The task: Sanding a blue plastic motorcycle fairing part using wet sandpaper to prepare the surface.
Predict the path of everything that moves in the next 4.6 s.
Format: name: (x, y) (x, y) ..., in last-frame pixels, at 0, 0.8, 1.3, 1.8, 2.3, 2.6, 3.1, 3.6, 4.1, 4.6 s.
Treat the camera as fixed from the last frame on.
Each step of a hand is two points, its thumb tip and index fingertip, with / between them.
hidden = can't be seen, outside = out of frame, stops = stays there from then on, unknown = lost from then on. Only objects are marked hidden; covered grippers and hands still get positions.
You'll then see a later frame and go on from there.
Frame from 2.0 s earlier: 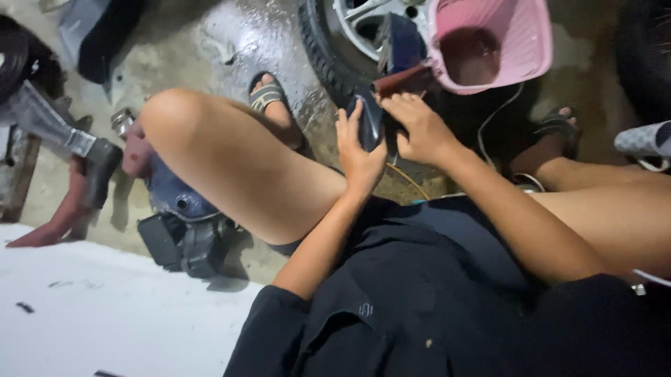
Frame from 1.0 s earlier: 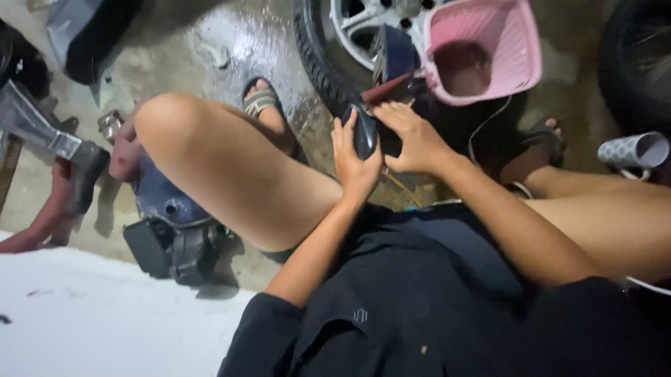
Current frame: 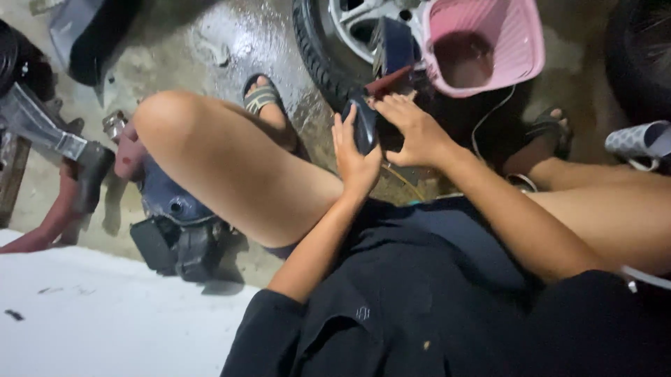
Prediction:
blue plastic motorcycle fairing: (386, 73) (381, 68) (412, 42) (419, 40) (397, 54) (386, 76) (386, 83) (391, 80) stops
reddish-brown sandpaper: (389, 83) (434, 43) (465, 34) (473, 33) (459, 35) (396, 83) (404, 84) (412, 79) stops
left hand: (379, 141)/(354, 107) (366, 127)/(337, 102) (370, 137)/(350, 111) (367, 138)/(347, 110) (362, 141)/(342, 111) (361, 162)/(356, 111) (371, 158)/(367, 107) (373, 149)/(367, 103) (375, 145)/(366, 102) (371, 136)/(361, 101)
right hand: (389, 155)/(373, 104) (432, 68)/(424, 52) (476, 31)/(467, 33) (461, 46)/(464, 26) (455, 55)/(455, 40) (400, 111)/(380, 101) (404, 130)/(385, 101) (409, 121)/(389, 92) stops

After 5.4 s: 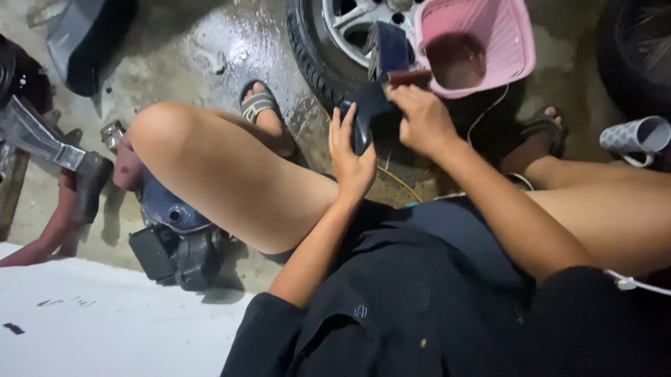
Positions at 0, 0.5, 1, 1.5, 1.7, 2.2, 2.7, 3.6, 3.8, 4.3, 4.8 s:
reddish-brown sandpaper: (408, 79) (406, 79) (403, 79) (385, 85) (390, 90) (395, 87) (400, 87) (386, 87) (401, 72) (404, 63) (384, 84)
right hand: (405, 117)/(387, 93) (397, 129)/(389, 93) (394, 133)/(387, 95) (387, 139)/(371, 103) (384, 147)/(374, 109) (379, 144)/(372, 107) (385, 146)/(378, 103) (387, 139)/(376, 106) (412, 87)/(398, 82) (412, 81)/(400, 71) (372, 129)/(367, 106)

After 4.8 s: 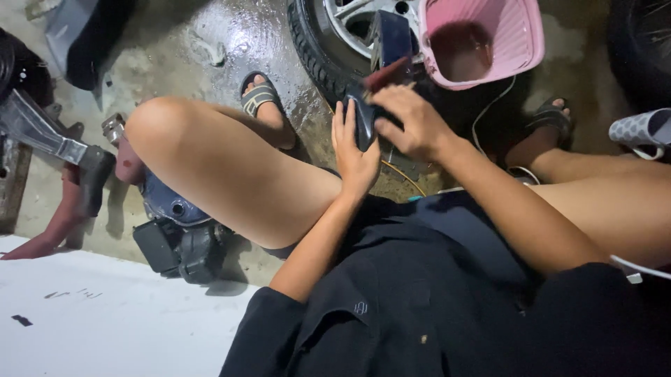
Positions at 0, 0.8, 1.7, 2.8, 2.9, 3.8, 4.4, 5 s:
blue plastic motorcycle fairing: (386, 67) (386, 68) (385, 67) (389, 69) (388, 71) (414, 41) (403, 45) (385, 78)
reddish-brown sandpaper: (387, 76) (382, 81) (405, 64) (404, 67) (405, 66) (463, 39) (455, 36) (388, 86)
left hand: (375, 131)/(351, 100) (375, 134)/(352, 100) (374, 134)/(353, 97) (372, 129)/(353, 98) (369, 130)/(351, 97) (363, 137)/(343, 110) (364, 133)/(342, 105) (365, 161)/(362, 112)
right hand: (375, 123)/(369, 99) (369, 132)/(369, 102) (388, 103)/(389, 81) (398, 89)/(391, 80) (407, 80)/(397, 72) (454, 47)/(449, 38) (459, 41)/(454, 44) (383, 112)/(375, 105)

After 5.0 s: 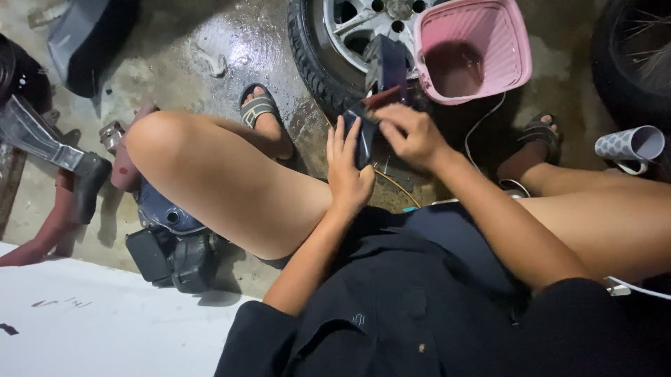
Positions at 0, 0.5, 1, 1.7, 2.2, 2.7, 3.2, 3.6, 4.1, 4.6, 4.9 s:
reddish-brown sandpaper: (385, 98) (392, 92) (379, 97) (392, 92) (392, 90) (392, 89) (387, 93) (395, 85) (393, 83) (384, 94) (395, 84)
left hand: (362, 170)/(360, 122) (371, 163)/(365, 114) (368, 148)/(354, 115) (374, 149)/(355, 119) (376, 143)/(353, 117) (374, 145)/(351, 116) (376, 145)/(351, 117) (377, 147)/(354, 116) (375, 148)/(353, 115) (378, 146)/(353, 116) (377, 142)/(354, 113)
right hand: (380, 123)/(372, 116) (382, 121)/(376, 107) (371, 127)/(364, 115) (381, 123)/(375, 108) (377, 121)/(371, 108) (377, 121)/(372, 107) (372, 126)/(372, 109) (382, 114)/(386, 98) (372, 110)/(379, 98) (377, 120)/(369, 109) (387, 105)/(385, 94)

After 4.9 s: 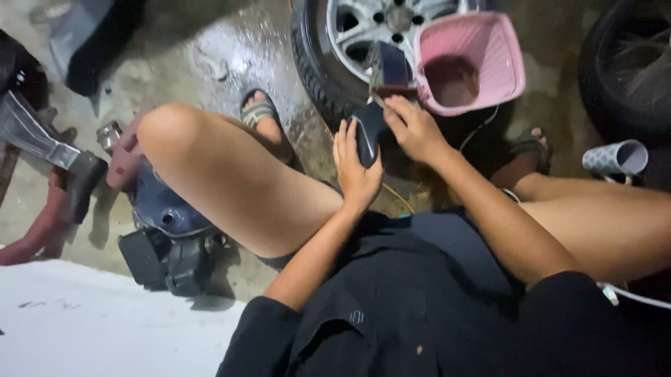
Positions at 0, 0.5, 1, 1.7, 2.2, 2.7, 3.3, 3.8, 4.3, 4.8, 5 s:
reddish-brown sandpaper: (394, 93) (390, 95) (395, 92) (382, 99) (370, 107) (370, 105) (381, 102) (380, 96) (379, 102) (372, 108) (394, 100)
right hand: (387, 113)/(385, 102) (384, 117)/(377, 106) (382, 116)/(381, 104) (381, 117)/(372, 111) (366, 133)/(363, 122) (363, 130)/(359, 121) (370, 124)/(366, 115) (377, 114)/(370, 108) (375, 119)/(368, 112) (368, 134)/(364, 122) (373, 124)/(370, 115)

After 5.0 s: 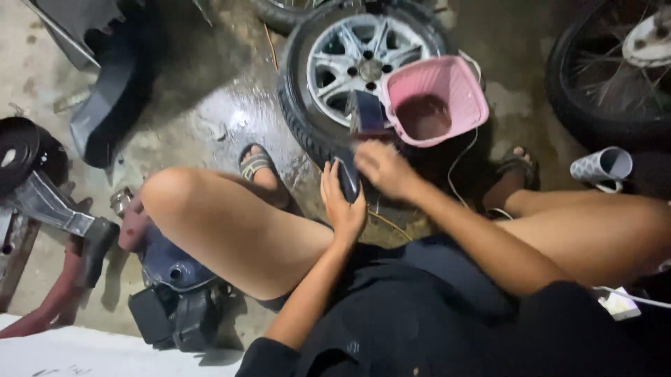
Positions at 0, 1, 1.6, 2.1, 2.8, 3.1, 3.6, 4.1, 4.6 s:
blue plastic motorcycle fairing: (363, 134) (362, 130) (360, 131) (360, 127) (358, 98) (368, 97) (365, 97) (348, 124) (336, 132)
reddish-brown sandpaper: (372, 136) (371, 129) (362, 136) (374, 129) (409, 101) (406, 109) (407, 109) (377, 113) (370, 112)
left hand: (359, 182)/(336, 160) (361, 181)/(336, 158) (363, 183)/(335, 156) (359, 181)/(335, 158) (338, 182)/(310, 155) (341, 181)/(314, 157) (333, 182)/(309, 156) (325, 190)/(302, 161) (267, 167)/(271, 135)
right hand: (355, 160)/(352, 152) (355, 148)/(359, 137) (348, 168)/(351, 152) (362, 148)/(363, 137) (423, 93)/(417, 89) (414, 88)/(400, 92) (402, 107)/(397, 100) (387, 132)/(374, 119) (374, 137)/(363, 129)

